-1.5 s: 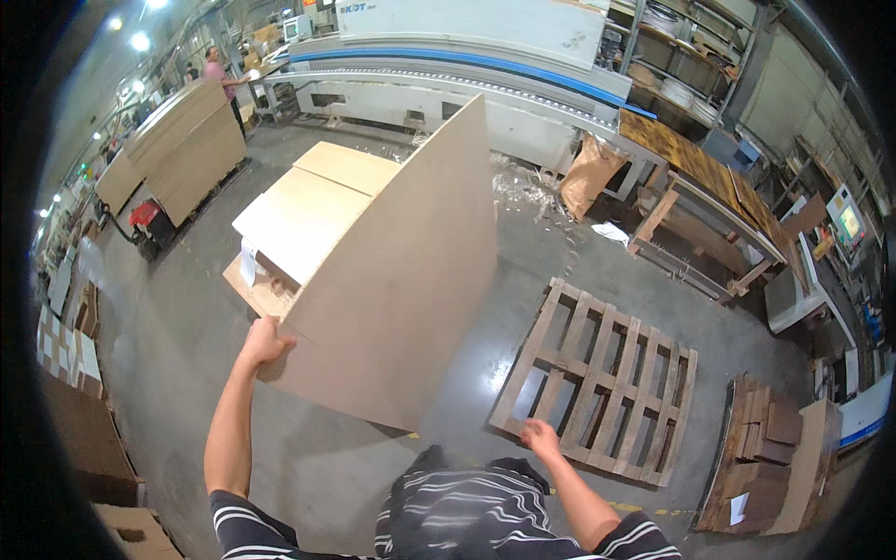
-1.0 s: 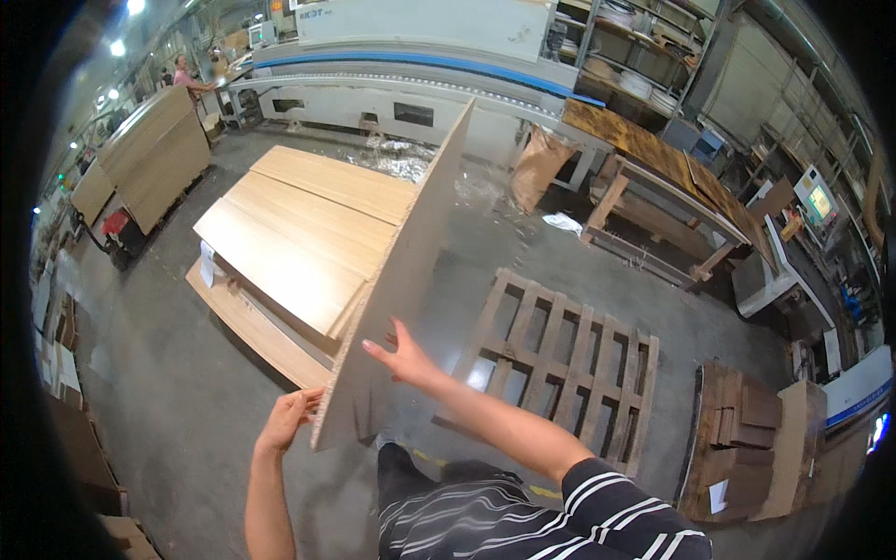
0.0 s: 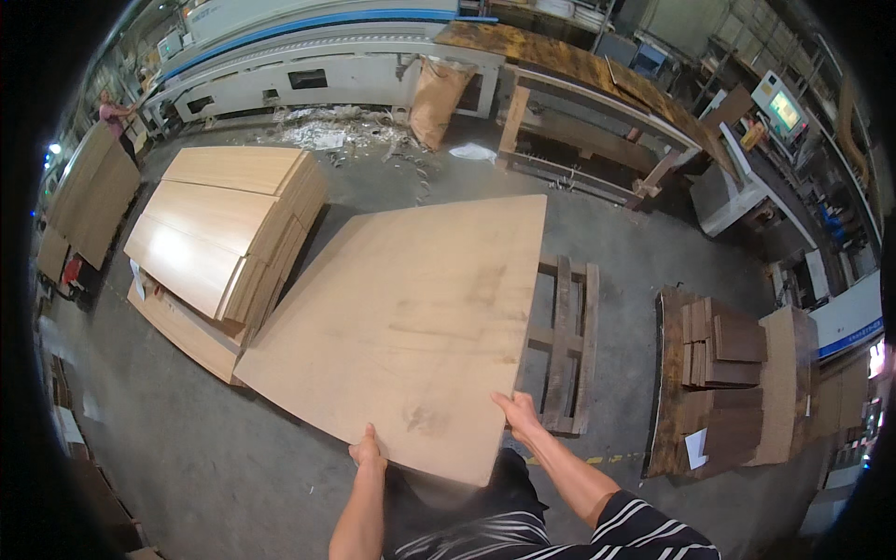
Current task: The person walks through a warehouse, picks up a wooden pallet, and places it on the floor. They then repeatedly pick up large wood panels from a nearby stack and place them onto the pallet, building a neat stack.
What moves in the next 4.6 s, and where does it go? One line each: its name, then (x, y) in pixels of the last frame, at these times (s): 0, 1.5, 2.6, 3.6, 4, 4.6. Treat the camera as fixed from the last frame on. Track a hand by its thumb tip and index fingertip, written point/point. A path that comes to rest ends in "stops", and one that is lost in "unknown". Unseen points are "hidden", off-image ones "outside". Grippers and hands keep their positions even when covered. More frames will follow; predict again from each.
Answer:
large plain tan fiberboard sheet: (406, 329) (517, 341) (512, 332) (474, 335) stops
left hand: (371, 427)/(364, 434) (477, 505)/(470, 505) (414, 336)/(410, 335) (381, 423)/(376, 428) (376, 431)/(371, 434) (376, 430)/(373, 431)
right hand: (494, 396)/(492, 398) (605, 433)/(601, 443) (574, 450)/(569, 451) (590, 422)/(590, 429) stops

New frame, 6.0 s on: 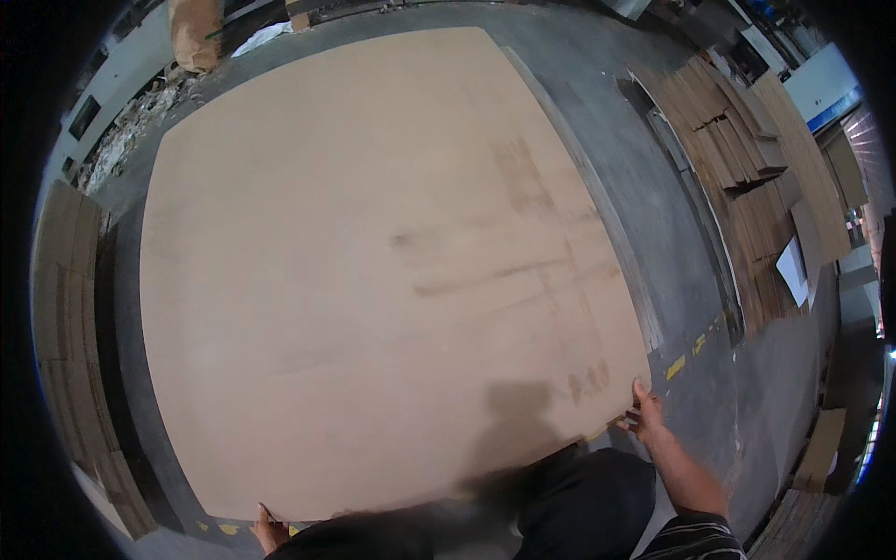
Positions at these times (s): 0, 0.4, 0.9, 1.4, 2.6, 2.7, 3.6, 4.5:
large plain tan fiberboard sheet: (371, 266) (376, 259) (382, 268) (367, 267) (411, 332) (417, 332) (366, 290) (366, 290)
slatted wooden pallet: (602, 210) (602, 210) (601, 192) (597, 187) (662, 260) (665, 272) (683, 229) (683, 229)
left hand: (254, 506)/(259, 503) (259, 504)/(266, 496) (260, 497)/(267, 481) (274, 504)/(275, 485) outside/(352, 554) outside/(359, 556) unknown
right hand: (639, 380)/(633, 392) (644, 375)/(626, 375) (603, 391)/(583, 378) (612, 393)/(592, 376) (649, 442)/(630, 435) (646, 443)/(628, 438) (687, 541)/(677, 545) (837, 312)/(825, 311)

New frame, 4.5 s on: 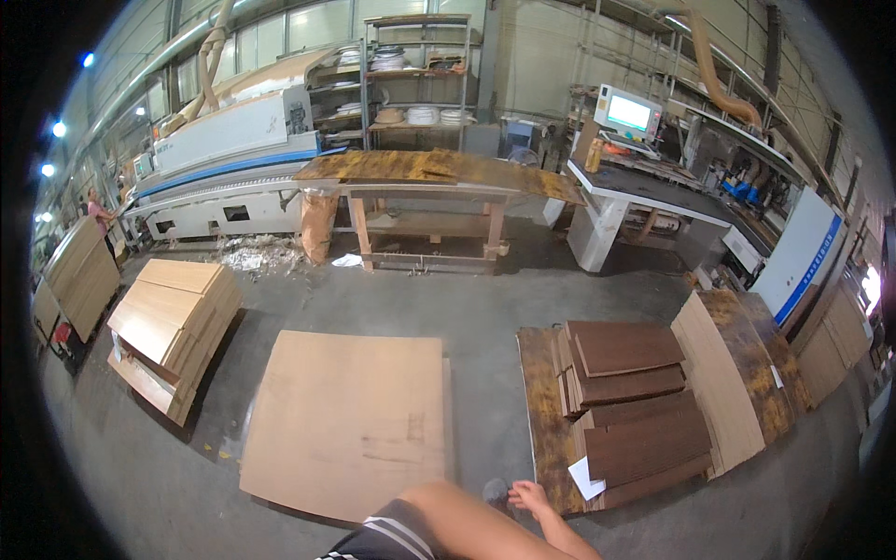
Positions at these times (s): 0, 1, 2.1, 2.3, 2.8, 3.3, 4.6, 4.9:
rustic brown wood-grain panel: (501, 172) (501, 172) (515, 175) (499, 177) (482, 163) (481, 175) (363, 346) (361, 354)
left hand: outside (517, 245)/(521, 251) (452, 205)/(456, 213) (457, 205)/(459, 215) (453, 195)/(460, 201) (503, 256)/(509, 265) (412, 375)/(417, 393) (411, 395)/(417, 411)
right hand: (515, 487)/(513, 486) (538, 345)/(539, 347) (581, 210)/(587, 215) (590, 219)/(592, 226) (567, 191)/(570, 197) (513, 126)/(513, 130) (376, 278)/(381, 284) (378, 297)/(378, 300)

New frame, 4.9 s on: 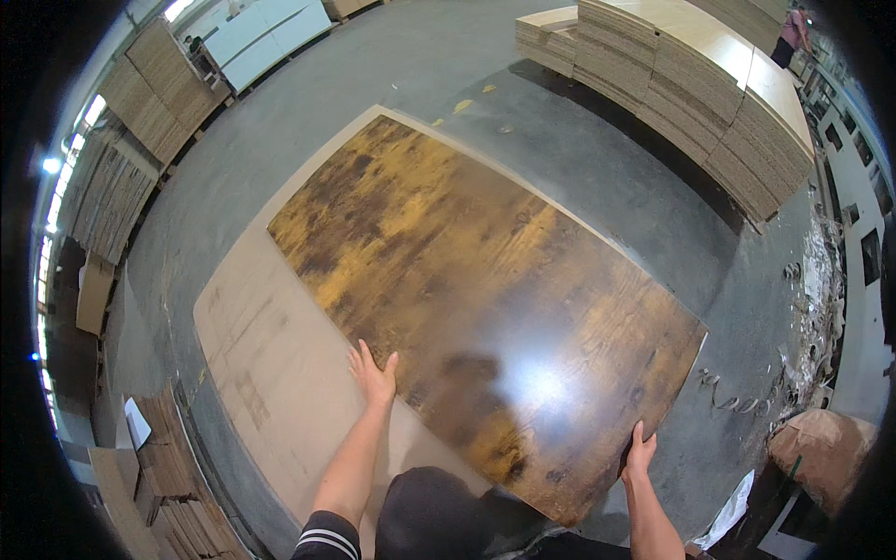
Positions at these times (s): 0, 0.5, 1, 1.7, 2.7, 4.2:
rustic brown wood-grain panel: (483, 301) (511, 308) (489, 308) (458, 298) (461, 273) (461, 273)
left hand: (394, 355)/(358, 340) (387, 352)/(356, 337) (384, 351)/(357, 338) (394, 351)/(362, 343) (449, 458)/(441, 451) unknown
right hand: (643, 422)/(644, 421) (604, 405)/(610, 404) (596, 402)/(600, 401) (604, 393)/(608, 388) (583, 479)/(587, 483) unknown

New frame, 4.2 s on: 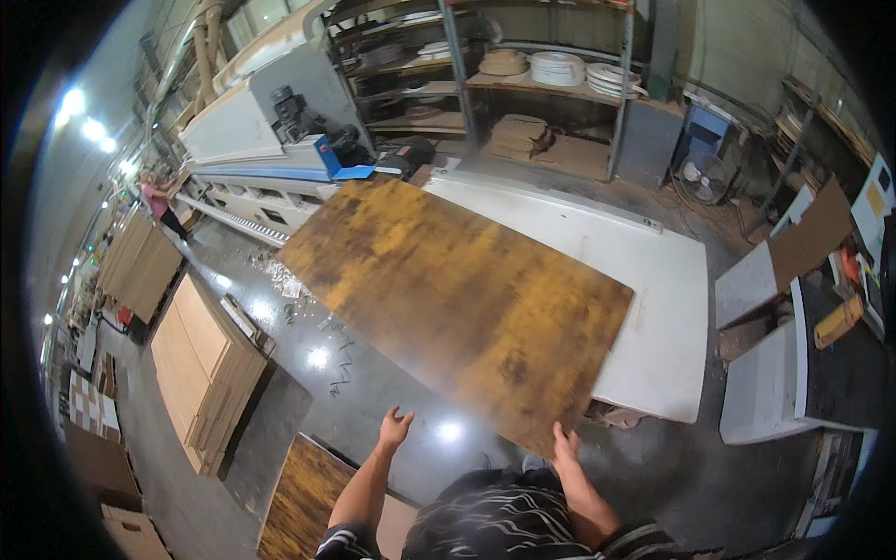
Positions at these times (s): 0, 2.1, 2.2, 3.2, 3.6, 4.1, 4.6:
rustic brown wood-grain panel: (455, 301) (416, 552) (416, 550) (407, 555) stops
left hand: (413, 414)/(395, 405) outside outside outside outside stops
right hand: (557, 422)/(559, 420) (462, 420)/(477, 424) (454, 428)/(466, 431) (455, 483)/(458, 478) (449, 496)/(450, 491) stops

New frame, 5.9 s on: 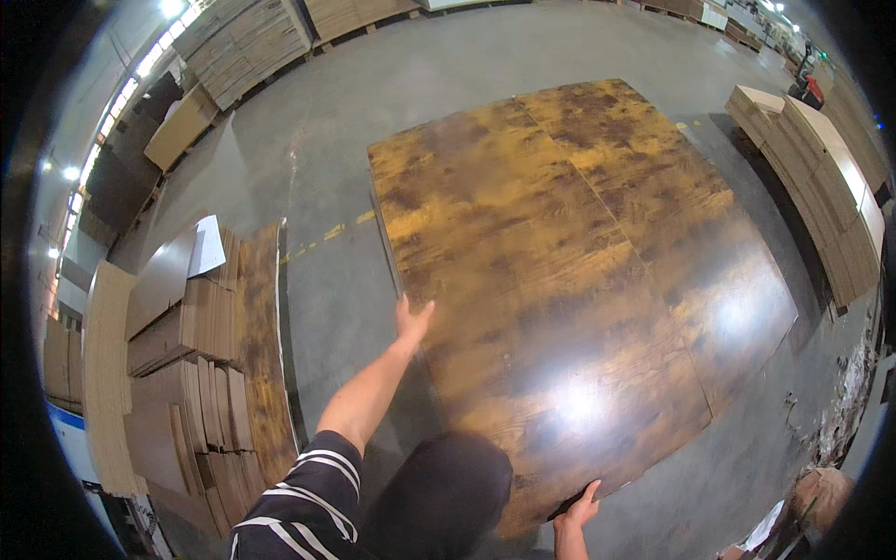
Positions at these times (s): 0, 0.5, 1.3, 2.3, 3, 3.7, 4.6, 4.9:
rustic brown wood-grain panel: (679, 224) (679, 224) (679, 224) (679, 224) (679, 224) (679, 224) (685, 241) (685, 243)
rustic brown wood-grain panel: (525, 294) (520, 302) (511, 296) (511, 296) (511, 296) (511, 296) (532, 314) (532, 314)
left hand: (434, 302)/(405, 294) (440, 336)/(414, 318) outside/(388, 545) unknown
right hand: (601, 480)/(592, 480) (591, 501)/(594, 507) outside unknown

